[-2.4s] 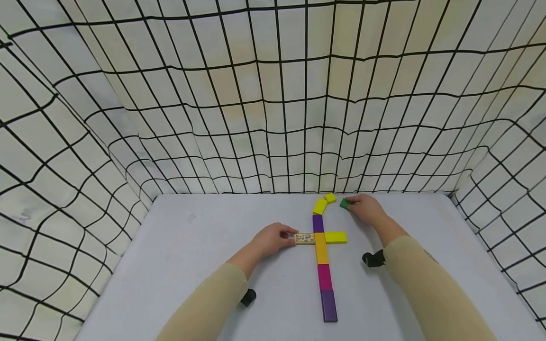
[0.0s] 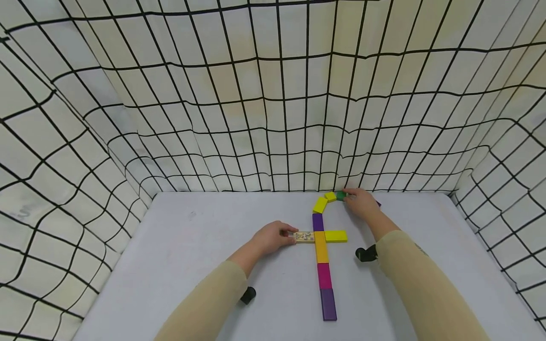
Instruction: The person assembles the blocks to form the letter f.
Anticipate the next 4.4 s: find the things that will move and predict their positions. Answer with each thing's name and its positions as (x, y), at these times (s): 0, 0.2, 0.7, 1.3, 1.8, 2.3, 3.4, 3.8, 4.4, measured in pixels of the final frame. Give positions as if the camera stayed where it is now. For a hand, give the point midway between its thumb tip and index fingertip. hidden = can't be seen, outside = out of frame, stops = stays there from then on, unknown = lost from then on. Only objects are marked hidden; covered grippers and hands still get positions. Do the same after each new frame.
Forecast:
small purple block: (379, 204) (378, 204) (375, 204) (373, 205) (372, 205) (371, 205) (353, 202) stops
right hand: (333, 194) (334, 193) (355, 196) (363, 203) (362, 202) (362, 203) (344, 201) stops

